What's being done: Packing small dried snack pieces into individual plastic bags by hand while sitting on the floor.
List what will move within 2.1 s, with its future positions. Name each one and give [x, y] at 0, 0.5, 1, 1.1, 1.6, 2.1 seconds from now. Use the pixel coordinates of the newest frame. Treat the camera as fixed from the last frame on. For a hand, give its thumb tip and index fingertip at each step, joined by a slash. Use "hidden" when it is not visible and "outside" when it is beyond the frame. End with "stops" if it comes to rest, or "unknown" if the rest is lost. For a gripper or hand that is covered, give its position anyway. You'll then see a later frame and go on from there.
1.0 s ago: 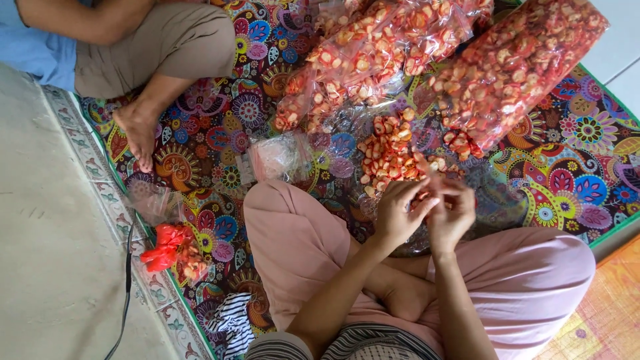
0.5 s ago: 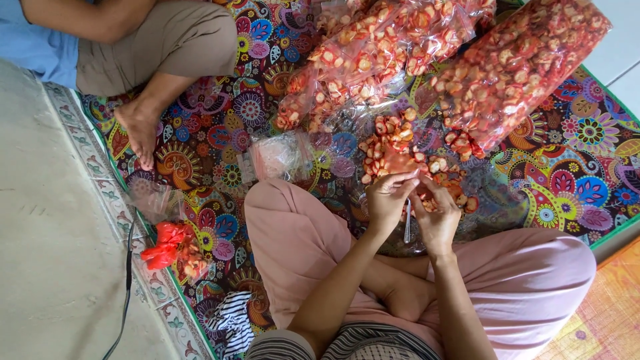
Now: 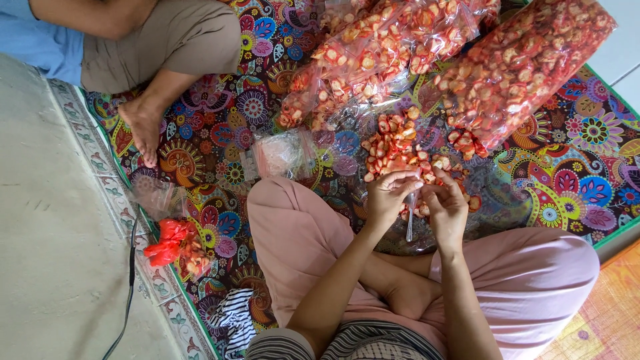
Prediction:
small clear plastic bag: [407, 173] [411, 173] [424, 172] [423, 172] [429, 196] [422, 194]
left hand: [423, 178]/[416, 170] [419, 185]/[415, 174] [413, 186]/[412, 178] [414, 184]/[414, 178] [428, 197]/[420, 201] [412, 161]/[402, 158]
right hand: [427, 193]/[437, 169] [428, 193]/[441, 166] [416, 193]/[436, 166] [416, 192]/[437, 164] [445, 188]/[445, 173] [417, 198]/[417, 195]

